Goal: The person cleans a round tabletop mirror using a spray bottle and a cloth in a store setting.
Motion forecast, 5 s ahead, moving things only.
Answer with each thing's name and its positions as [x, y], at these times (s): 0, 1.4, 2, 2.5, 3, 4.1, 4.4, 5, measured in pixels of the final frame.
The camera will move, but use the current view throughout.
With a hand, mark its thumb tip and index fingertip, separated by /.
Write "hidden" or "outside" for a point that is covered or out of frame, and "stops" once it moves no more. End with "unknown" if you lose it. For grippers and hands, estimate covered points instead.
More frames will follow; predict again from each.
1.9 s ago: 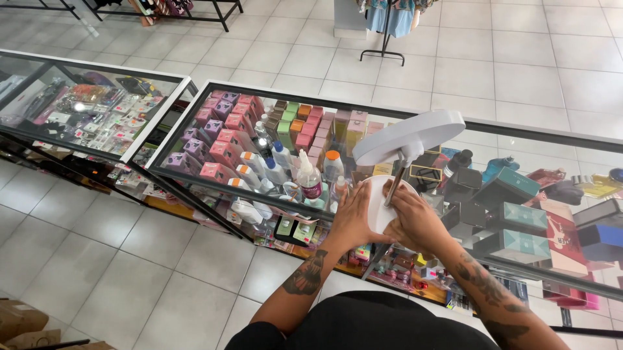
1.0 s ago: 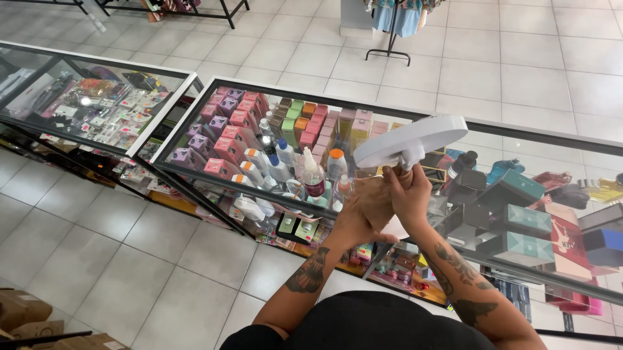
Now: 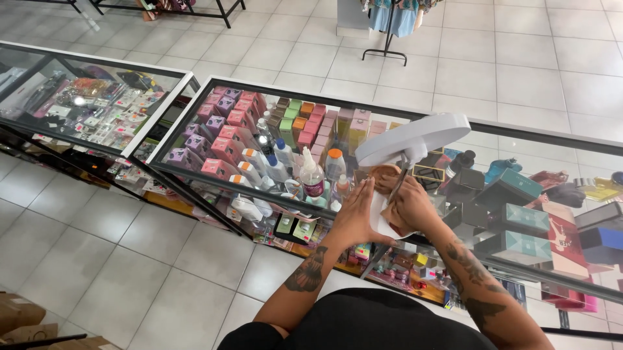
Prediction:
white round tabletop mirror: [411, 152] [409, 154] [408, 153] [409, 155] [410, 165] [409, 166] [406, 165] [404, 161]
brown cleaning cloth: [389, 190] [391, 183] [409, 254] [442, 251] [443, 249] [414, 211] [417, 218] [402, 238]
left hand: [394, 247]/[372, 181] [393, 248]/[373, 184] [390, 237]/[382, 180] [407, 179]/[410, 190] [409, 172]/[395, 190] [413, 171]/[409, 185] [412, 171]/[409, 183] [411, 170]/[410, 180]
right hand: [387, 197]/[385, 189] [399, 189]/[396, 188] [416, 236]/[396, 232] [464, 235]/[444, 217] [457, 236]/[438, 219] [411, 195]/[414, 197] [409, 194]/[413, 196] [404, 214]/[400, 216]

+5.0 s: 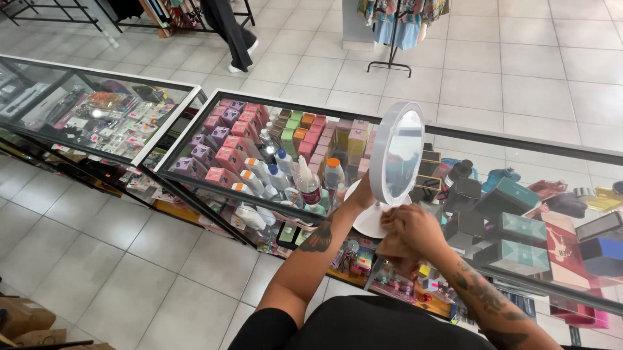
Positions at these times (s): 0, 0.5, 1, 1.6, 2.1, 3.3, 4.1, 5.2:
brown cleaning cloth: [397, 245] [408, 236] [417, 255] [444, 170] [404, 209] [416, 246] [435, 194] [412, 277]
right hand: [399, 222]/[396, 223] [386, 203]/[388, 201] [415, 230]/[402, 236] [472, 154]/[472, 155] [384, 169]/[396, 165] [397, 222]/[393, 238] [398, 211]/[403, 191] [413, 265]/[401, 261]

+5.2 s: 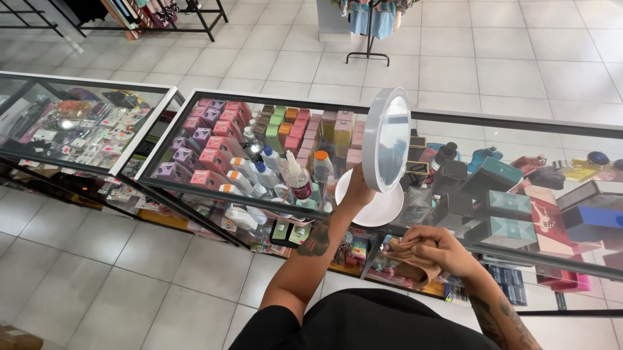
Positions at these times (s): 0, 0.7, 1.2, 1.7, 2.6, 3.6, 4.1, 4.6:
white round tabletop mirror: [385, 156] [364, 118] [362, 120] [376, 130] [272, 134] [256, 332] [275, 324] [291, 346]
brown cleaning cloth: [413, 262] [413, 260] [408, 213] [398, 205] [440, 236] [466, 269] [509, 287] [438, 280]
left hand: [384, 169]/[390, 167] [369, 135]/[374, 142] [375, 145]/[383, 152] [385, 158]/[391, 162] [349, 159]/[364, 181] [330, 292]/[366, 301] [347, 287]/[383, 299] [356, 291]/[395, 305]
right hand: [412, 250]/[401, 247] [408, 248]/[397, 244] [407, 206]/[403, 195] [362, 223]/[363, 218] [456, 210]/[446, 206] [466, 262]/[454, 244] [502, 263]/[480, 259] [420, 247]/[404, 255]

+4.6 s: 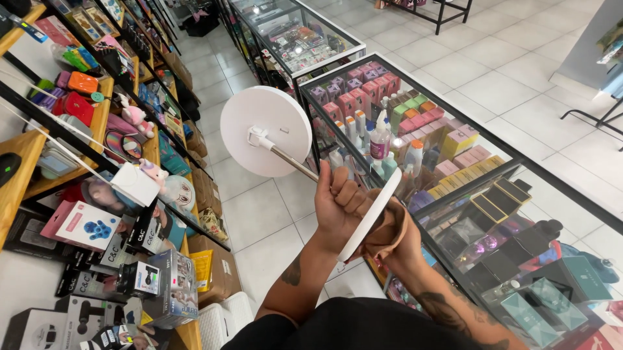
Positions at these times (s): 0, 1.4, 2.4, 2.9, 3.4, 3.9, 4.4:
white round tabletop mirror: [274, 146] [279, 190] [285, 143] [305, 98] [340, 63] [355, 58] [359, 62]
brown cleaning cloth: [384, 229] [371, 286] [326, 241] [362, 216] [364, 176] [352, 165] [354, 164]
left hand: [322, 164]/[335, 192] [335, 202]/[341, 225] [282, 163]/[284, 150] [314, 119]/[320, 114] [341, 81]/[344, 77] [350, 72]/[352, 65] [352, 74]/[355, 69]
right hand: [389, 199]/[377, 197] [374, 258]/[360, 259] [323, 210]/[317, 217] [368, 192]/[361, 199] [372, 165]/[367, 169] [359, 153]/[358, 159] [352, 159]/[360, 158]

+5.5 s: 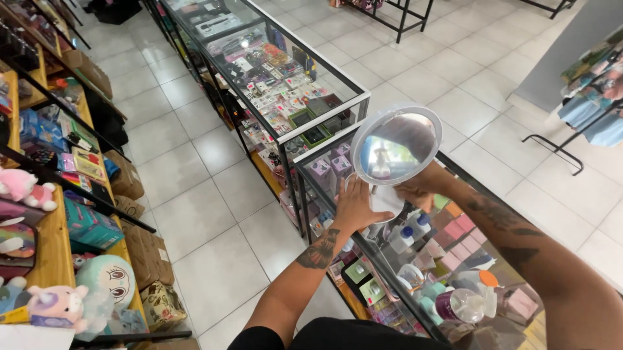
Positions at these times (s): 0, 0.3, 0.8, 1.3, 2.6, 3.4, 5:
brown cleaning cloth: [417, 197] [403, 201] [420, 224] [435, 210] [381, 231] [490, 246] hidden
left hand: [393, 217]/[366, 178] [394, 216]/[366, 179] [391, 215]/[364, 178] [361, 190]/[356, 170] [361, 221]/[345, 179] [363, 226]/[341, 179] outside
right hand: [422, 187]/[408, 174] [394, 196]/[390, 188] [397, 204]/[394, 207] [415, 192]/[406, 193] [357, 213]/[349, 205] [470, 214]/[479, 213] unknown

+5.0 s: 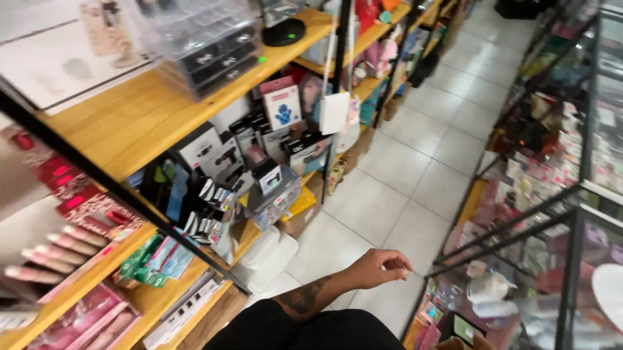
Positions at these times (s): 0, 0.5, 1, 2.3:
brown cleaning cloth: hidden hidden [327, 189] [331, 147]
left hand: [405, 273]/[410, 271] [313, 207]/[315, 202] [241, 147]/[241, 140] [230, 71]/[200, 73]

